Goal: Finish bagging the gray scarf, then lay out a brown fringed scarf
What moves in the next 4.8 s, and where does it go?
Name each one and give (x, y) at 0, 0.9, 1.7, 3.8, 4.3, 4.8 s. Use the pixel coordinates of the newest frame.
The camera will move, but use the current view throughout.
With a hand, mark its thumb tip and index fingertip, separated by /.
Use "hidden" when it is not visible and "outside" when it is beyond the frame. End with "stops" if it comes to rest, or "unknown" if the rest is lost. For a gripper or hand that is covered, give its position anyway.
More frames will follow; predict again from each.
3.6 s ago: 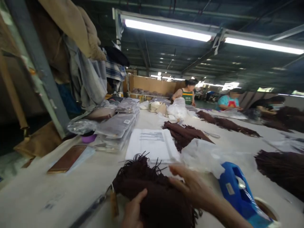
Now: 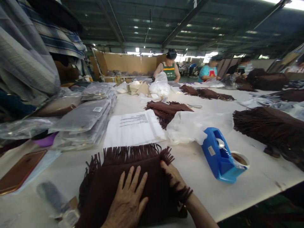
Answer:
brown fringed scarf: (128, 189) (130, 184) (134, 182) (120, 197) (125, 184) (116, 186)
left hand: (142, 191)/(147, 173) (46, 212)/(43, 224) outside outside outside/(89, 218) (82, 185)/(96, 172)

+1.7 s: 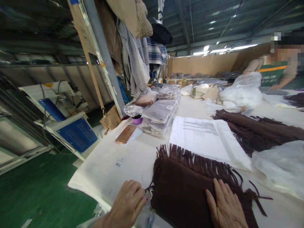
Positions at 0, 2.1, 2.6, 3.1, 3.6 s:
brown fringed scarf: (197, 193) (193, 201) (191, 189) (190, 188) (197, 196)
left hand: (145, 195)/(144, 199) (146, 210)/(157, 208) (149, 185)/(166, 196) (163, 166)/(169, 160) outside/(214, 192)

